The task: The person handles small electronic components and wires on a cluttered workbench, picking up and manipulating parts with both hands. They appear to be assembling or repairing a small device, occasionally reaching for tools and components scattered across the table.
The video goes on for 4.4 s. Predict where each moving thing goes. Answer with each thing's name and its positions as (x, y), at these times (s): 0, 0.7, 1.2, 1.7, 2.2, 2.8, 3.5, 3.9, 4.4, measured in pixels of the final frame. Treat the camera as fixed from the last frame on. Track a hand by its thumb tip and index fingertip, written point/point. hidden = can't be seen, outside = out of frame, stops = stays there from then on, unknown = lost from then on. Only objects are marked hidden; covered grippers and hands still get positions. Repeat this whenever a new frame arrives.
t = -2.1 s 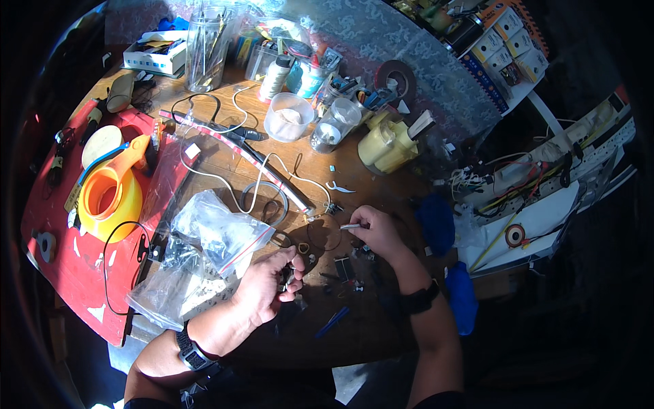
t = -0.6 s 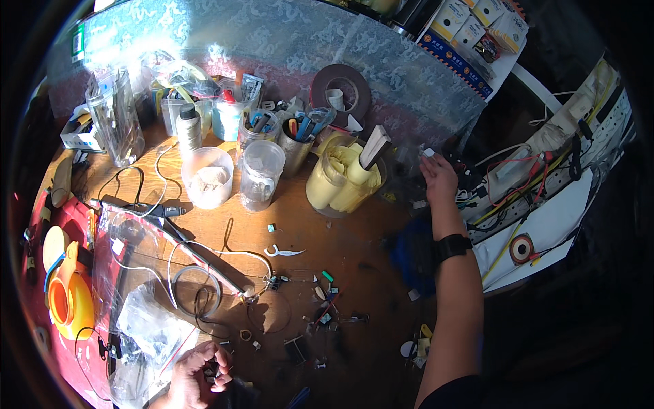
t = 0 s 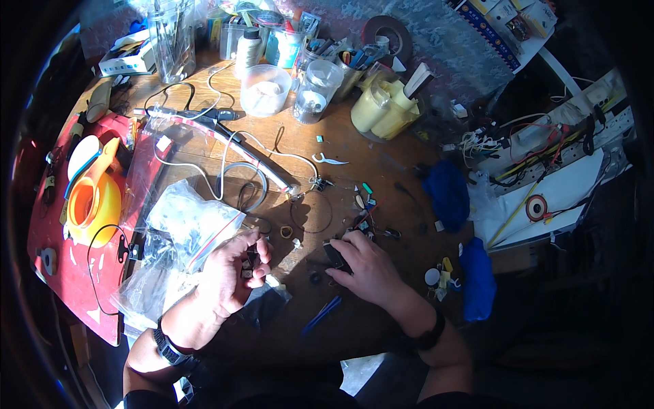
tan 3M adhesive pad: (336, 257) (319, 290) (294, 281) (282, 274) (270, 268) (306, 275) (308, 283) (313, 293) (303, 316)
small clear zip bag: (264, 304) (264, 304) (264, 304) (264, 304) (264, 304) (264, 304) (274, 308) (281, 310) (266, 285)
handful of small connectors and switches: (249, 262) (236, 257) (278, 292) hidden hidden hidden hidden hidden hidden
flat black plastic piece: hidden (325, 269) (321, 274) (316, 281) (383, 265) (378, 259) stops
left hand: (253, 232)/(258, 252) (242, 221)/(254, 227) (273, 236)/(297, 265) (273, 242)/(281, 248) (269, 239)/(270, 244) (287, 243)/(293, 255) (269, 293)/(278, 283) (274, 304)/(279, 297) (270, 301)/(274, 306)
right hand: (334, 262)/(336, 243) (325, 293)/(317, 280) (302, 289)/(295, 264) (313, 297)/(315, 270) (375, 268)/(381, 260) (312, 286)/(309, 282) (316, 289)/(314, 286) (324, 295)/(313, 290) (311, 320)/(302, 303)

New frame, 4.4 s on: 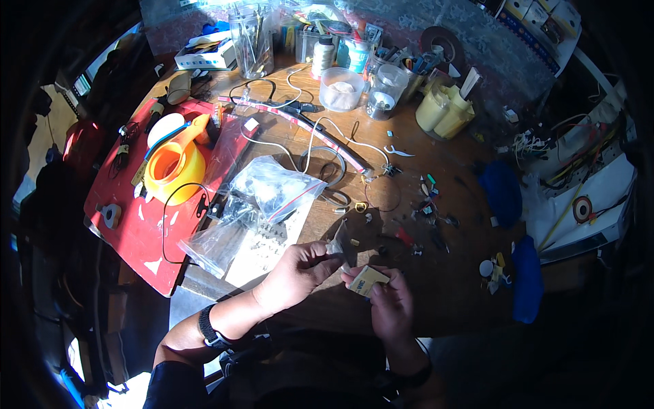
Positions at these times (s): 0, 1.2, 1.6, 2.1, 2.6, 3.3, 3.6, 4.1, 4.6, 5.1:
tan 3M adhesive pad: (368, 281) (368, 267) (368, 267) (358, 270) (369, 275) (361, 267) (358, 261) hidden hidden hidden
small clear zip bag: (338, 248) (346, 240) (346, 240) (349, 240) (346, 242) (341, 242) (345, 249) (336, 267) (328, 295) (300, 269)
left hand: (341, 262)/(343, 269) (342, 272)/(340, 265) (341, 267)/(341, 267) (342, 263)/(339, 266) (349, 268)/(344, 271) (349, 273)/(346, 272) (343, 271)/(339, 271) (337, 274)/(334, 278) (334, 290)/(332, 282) (295, 249)/(290, 244)
right hand: (375, 285)/(368, 270) (369, 276)/(374, 267) (370, 275)/(376, 269) (361, 277)/(369, 272) (372, 281)/(374, 274) (360, 277)/(367, 273) (359, 273)/(366, 261) (338, 287)/(343, 273) (343, 293)/(346, 289) (386, 258)/(391, 249)

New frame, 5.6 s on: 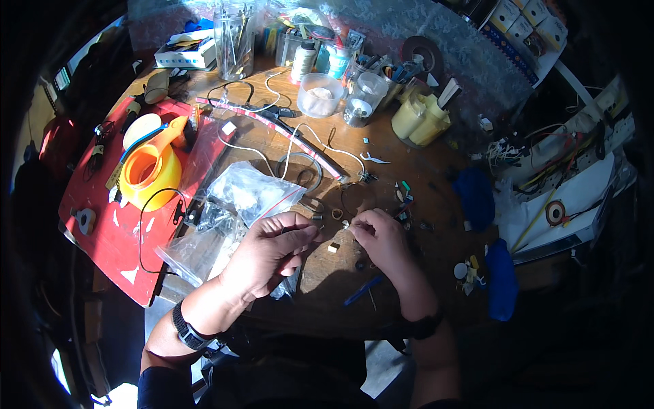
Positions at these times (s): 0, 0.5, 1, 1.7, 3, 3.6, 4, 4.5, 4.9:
handful of small connectors and switches: hidden (308, 231) (284, 219) (291, 218) (291, 218) (299, 229) stops
small white connector: (346, 224) (354, 227) (316, 218) hidden hidden hidden hidden hidden hidden
left hand: (307, 228)/(315, 230) (319, 206)/(330, 223) (291, 193)/(301, 207) (286, 189)/(311, 206) (290, 191)/(315, 202) (289, 193)/(306, 192) (286, 191)/(304, 192) (276, 186)/(313, 194) (281, 183)/(315, 195)
right hand: (355, 229)/(358, 224) (355, 229)/(355, 224) (330, 227)/(328, 215) (324, 235)/(323, 224) (338, 234)/(339, 230) (355, 227)/(357, 222) (354, 235)/(352, 230) stops

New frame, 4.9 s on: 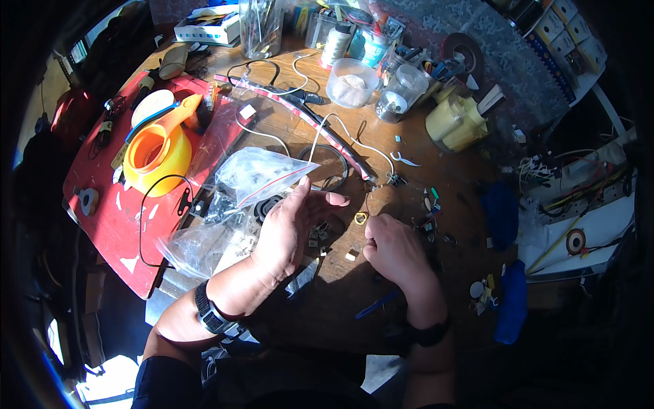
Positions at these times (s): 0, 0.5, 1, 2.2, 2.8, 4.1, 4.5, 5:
bunch of small black and silver parts: hidden hidden hidden hidden (322, 239) (333, 249) (333, 246) (344, 256)
short dark metal strip: hidden hidden hidden hidden (387, 253) (379, 250) (379, 253) (351, 256)
left hand: (301, 179)/(338, 196) (326, 195)/(354, 219) (312, 190)/(327, 203) (307, 187)/(322, 202) (327, 202)/(340, 224) (339, 216)/(350, 238) (339, 211)/(352, 234) (348, 216)/(361, 240)
right hand: (373, 240)/(374, 234) (366, 240)/(369, 231) (371, 220)/(369, 214) (325, 258)/(331, 249) (403, 221)/(407, 214) (388, 250)/(393, 244) (389, 259)/(394, 255) (361, 251)/(365, 247)

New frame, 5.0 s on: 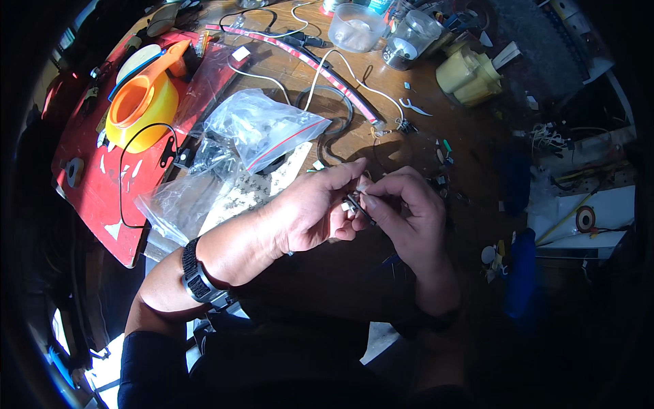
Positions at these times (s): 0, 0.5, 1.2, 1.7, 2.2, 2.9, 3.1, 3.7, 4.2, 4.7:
bunch of small black and silver parts: (349, 207) (336, 206) (326, 203) (343, 203) (344, 215) (346, 219) (337, 212) (335, 212) (337, 212) (339, 217)
short dark metal strip: (358, 207) (339, 204) (340, 185) hidden hidden hidden hidden hidden hidden hidden
small silver switch: (426, 226) (426, 226) (426, 226) (425, 222) (358, 212) hidden hidden hidden hidden hidden
left hand: (355, 160)/(369, 188) (354, 167)/(360, 192) (345, 163)/(350, 184) (346, 162)/(363, 190) (347, 168)/(363, 197) (347, 171)/(367, 210) (340, 158)/(363, 194) (339, 157)/(361, 191) (342, 158)/(363, 191) (346, 169)/(368, 204)
right hand: (370, 201)/(374, 195) (427, 168)/(422, 163) (433, 224)/(433, 218) (420, 229)/(425, 223) (353, 217)/(360, 204) (370, 211)/(376, 206) (409, 204)/(413, 196) (452, 232)/(457, 229) (452, 229)/(457, 225) (460, 217)/(465, 214)

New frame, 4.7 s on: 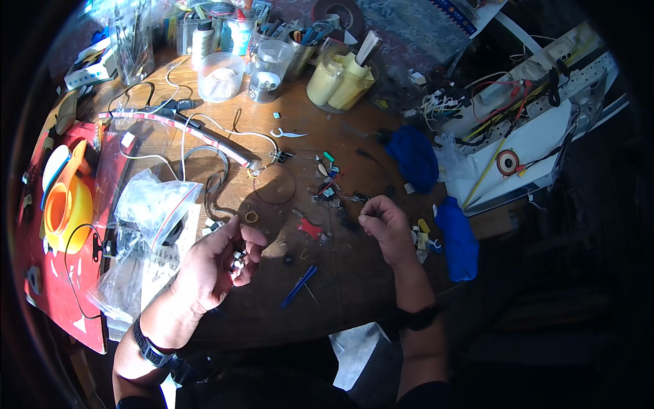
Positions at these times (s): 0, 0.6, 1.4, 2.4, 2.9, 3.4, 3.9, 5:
left hand: (230, 219)/(258, 242) (237, 229)/(255, 246) (240, 228)/(260, 247) (238, 224)/(256, 246) stops
right hand: (358, 219)/(362, 215) (382, 232)/(386, 228) (365, 237)/(368, 233) (347, 220)/(353, 216) (342, 227)/(349, 219) (292, 215)/(291, 208) (338, 181)/(339, 175) (324, 163)/(328, 161)

